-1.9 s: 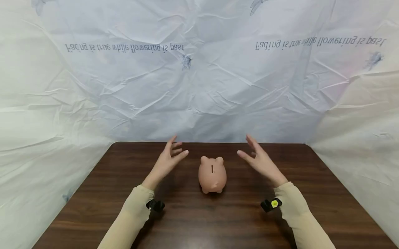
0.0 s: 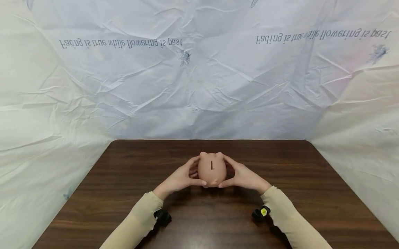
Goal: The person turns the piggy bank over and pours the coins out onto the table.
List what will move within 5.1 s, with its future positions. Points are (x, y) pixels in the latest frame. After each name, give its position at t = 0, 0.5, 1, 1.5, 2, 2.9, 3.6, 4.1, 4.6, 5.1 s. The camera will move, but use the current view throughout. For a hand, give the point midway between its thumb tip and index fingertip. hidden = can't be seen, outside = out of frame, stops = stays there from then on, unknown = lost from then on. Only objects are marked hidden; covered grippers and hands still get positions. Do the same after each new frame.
pink piggy bank: (212, 169) (213, 163) (213, 163) (211, 167) (211, 170) (217, 164) (214, 157) stops
black round plug: hidden hidden hidden (211, 182) (211, 181) (220, 171) (216, 160) (216, 157) (219, 158) (221, 159)
left hand: (205, 169) (205, 163) (204, 161) (203, 164) (201, 168) (209, 163) (204, 155) (205, 156) stops
right hand: (221, 169) (223, 163) (224, 161) (222, 164) (222, 168) (227, 161) (231, 153) (243, 145) (224, 162) (223, 163)

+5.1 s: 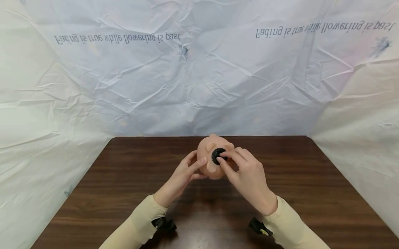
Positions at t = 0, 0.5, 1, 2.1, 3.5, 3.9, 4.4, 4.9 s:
black round plug: (219, 156) (221, 157) (222, 158) (222, 160) (290, 125) (296, 131) (294, 144) (291, 157)
right hand: (221, 160) (225, 160) (226, 160) (226, 161) (296, 126) (302, 132) (298, 146) (296, 160)

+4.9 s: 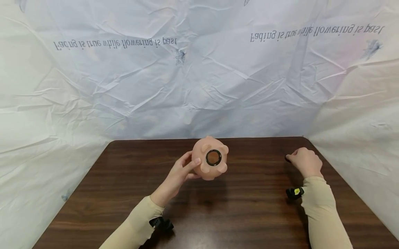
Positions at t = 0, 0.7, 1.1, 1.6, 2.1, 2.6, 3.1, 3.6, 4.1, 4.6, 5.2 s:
pink piggy bank: (209, 158) (209, 158) (209, 158) (207, 158) (206, 157) (212, 161) (211, 156) (210, 161) (211, 161) (211, 157) (213, 151)
black round plug: (288, 158) (288, 166) stops
left hand: (201, 156) (200, 155) (200, 156) (199, 155) (197, 154) (202, 159) (199, 156) (198, 163) (204, 154) stops
right hand: (292, 161) (296, 166) (294, 170) (293, 165) (251, 147) (227, 153) (224, 152) (225, 168) (221, 157) (224, 155) (226, 153)

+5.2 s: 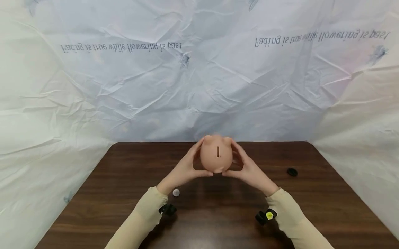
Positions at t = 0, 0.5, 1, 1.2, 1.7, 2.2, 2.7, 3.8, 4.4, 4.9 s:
pink piggy bank: (216, 154) (216, 161) (218, 161) (218, 151) (219, 158) (217, 160) (220, 147) (220, 162) (217, 154) (218, 153)

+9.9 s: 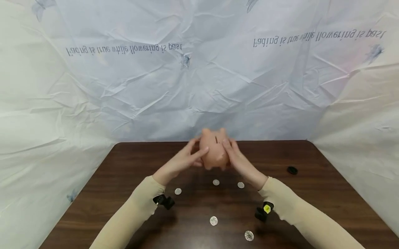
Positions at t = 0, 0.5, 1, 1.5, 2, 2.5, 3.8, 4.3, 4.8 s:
pink piggy bank: (214, 149) (209, 165) (208, 156) (207, 146) (207, 158) (207, 155) (206, 139) (206, 151) (208, 142)

